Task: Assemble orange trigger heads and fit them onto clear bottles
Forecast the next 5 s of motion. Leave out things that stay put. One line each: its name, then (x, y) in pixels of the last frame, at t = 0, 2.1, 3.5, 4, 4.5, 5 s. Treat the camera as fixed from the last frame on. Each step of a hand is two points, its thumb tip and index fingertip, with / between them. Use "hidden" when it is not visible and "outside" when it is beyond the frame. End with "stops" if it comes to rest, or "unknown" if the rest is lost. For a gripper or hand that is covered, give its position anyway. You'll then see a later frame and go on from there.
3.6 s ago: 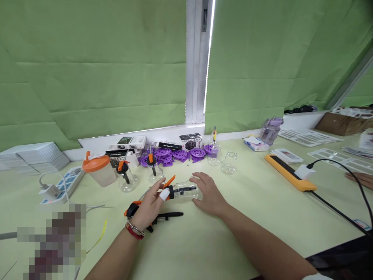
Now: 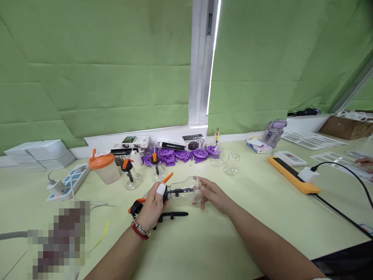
right hand: (201, 188)/(193, 177) (202, 183)/(190, 183) (202, 182)/(190, 184) (199, 184)/(189, 183) (195, 193)/(191, 177) (197, 183)/(190, 186)

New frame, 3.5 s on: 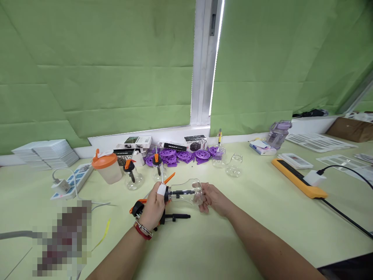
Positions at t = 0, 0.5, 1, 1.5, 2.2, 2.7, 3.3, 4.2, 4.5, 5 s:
clear bottle: (189, 193) (187, 193) (186, 192) (186, 194) (189, 198) (180, 185) (172, 174) stops
orange and black trigger head: (166, 193) (166, 193) (164, 193) (166, 192) (176, 196) (173, 175) (171, 160) stops
clear bottle: (234, 166) (234, 166) (234, 166) (234, 166) (234, 166) (234, 166) (234, 166) (236, 162) (204, 167) (198, 167)
orange and black trigger head: (164, 219) (164, 219) (164, 219) (164, 219) (164, 219) (164, 219) (159, 217) (174, 209) (174, 211) (168, 202)
left hand: (165, 186)/(167, 191) (164, 186)/(167, 189) (163, 186)/(165, 192) (164, 185)/(164, 194) (174, 193)/(173, 186) (154, 185)/(152, 178) (171, 200)/(167, 204) (174, 221)/(177, 211) (172, 222)/(177, 212) (168, 212)/(173, 201)
right hand: (203, 184)/(191, 185) (201, 185)/(190, 185) (197, 195)/(192, 178) (198, 185)/(192, 188) (188, 210)/(185, 183) unknown

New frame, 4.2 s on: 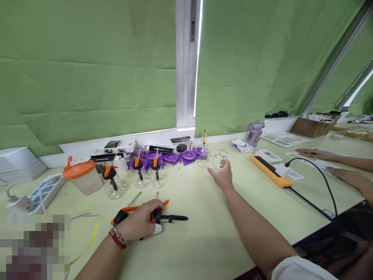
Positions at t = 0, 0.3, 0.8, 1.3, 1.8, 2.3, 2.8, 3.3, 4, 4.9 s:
clear bottle: (220, 161) (190, 169) (184, 168) (186, 165) (191, 186) (179, 198) (179, 198) (179, 198) (179, 198) (177, 196)
orange and black trigger head: (157, 215) (157, 217) (150, 209) (147, 207) (144, 202) (151, 205) stops
left hand: (160, 227)/(164, 216) (159, 228)/(164, 217) (155, 219)/(160, 206) (156, 215)/(159, 202) (155, 207)/(154, 195) (161, 211)/(157, 199) (163, 211)/(159, 199) (164, 210)/(159, 199) (165, 213)/(160, 199) (163, 211)/(159, 196)
right hand: (208, 168)/(221, 160) (186, 178)/(194, 165) (181, 178)/(188, 165) (182, 173)/(190, 160) (206, 191)/(193, 175) (192, 206)/(177, 187) (189, 208)/(178, 184) (187, 203)/(184, 183) (189, 193)/(182, 185) (188, 193)/(182, 186)

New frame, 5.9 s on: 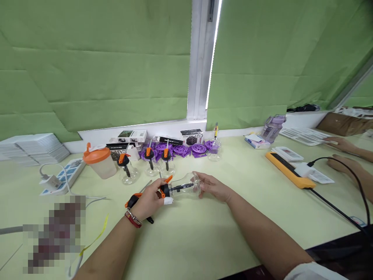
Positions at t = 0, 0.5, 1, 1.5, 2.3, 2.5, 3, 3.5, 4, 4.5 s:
left hand: (172, 200)/(169, 186) (172, 199)/(168, 186) (172, 199)/(169, 185) (173, 199)/(170, 184) (159, 181)/(156, 181) (166, 182)/(165, 193) (171, 189)/(167, 193) (169, 189)/(166, 191) (171, 191)/(166, 192) (168, 188)/(165, 190)
right hand: (200, 184)/(192, 176) (200, 186)/(191, 177) (199, 186)/(193, 173) (198, 186)/(192, 173) (201, 196)/(195, 174) (201, 198)/(196, 175) (199, 186)/(194, 181) (198, 186)/(193, 176) (198, 175)/(189, 183) (194, 190)/(190, 172)

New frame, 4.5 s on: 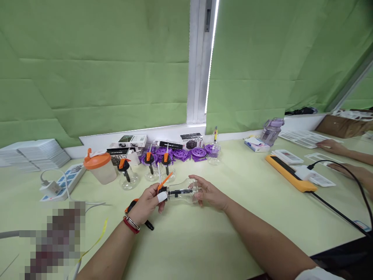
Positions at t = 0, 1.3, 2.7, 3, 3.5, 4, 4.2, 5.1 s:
clear bottle: (186, 191) (190, 187) (186, 168) stops
orange and black trigger head: (163, 192) (178, 184) (185, 155) stops
clear bottle: (214, 156) (214, 156) (214, 155) (213, 155) (217, 164) (196, 193) (193, 196) (191, 200)
orange and black trigger head: (133, 206) (133, 206) (133, 206) (143, 211) (145, 206) (146, 195) (150, 195) (167, 201)
left hand: (168, 193)/(165, 195) (172, 195)/(169, 189) (150, 193)/(145, 200) (146, 209)/(150, 203) (149, 207)/(152, 202) (152, 194)/(153, 190) (157, 195)/(157, 190) (174, 207)/(171, 201)
right hand: (195, 195)/(190, 177) (190, 195)/(189, 177) (208, 160)/(221, 154) (208, 162)/(220, 155) (212, 171)/(221, 158) (208, 201)/(197, 182) (203, 206)/(191, 186) (201, 210)/(188, 189)

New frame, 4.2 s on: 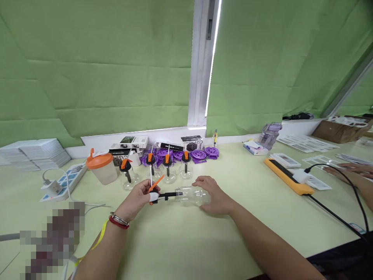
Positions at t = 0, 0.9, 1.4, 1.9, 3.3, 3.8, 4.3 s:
clear bottle: (195, 196) (193, 200) (193, 199) (193, 199) (189, 194) stops
orange and black trigger head: (154, 194) (171, 199) (171, 199) (172, 199) (167, 196) stops
left hand: (159, 195)/(158, 190) (176, 207)/(172, 202) (175, 207)/(172, 202) (175, 207)/(171, 202) (171, 206)/(167, 197) stops
right hand: (204, 207)/(192, 187) (201, 211)/(189, 190) (200, 212)/(192, 187) (198, 210)/(194, 185) (200, 198)/(192, 181) (200, 195)/(193, 180) (200, 190)/(194, 182)

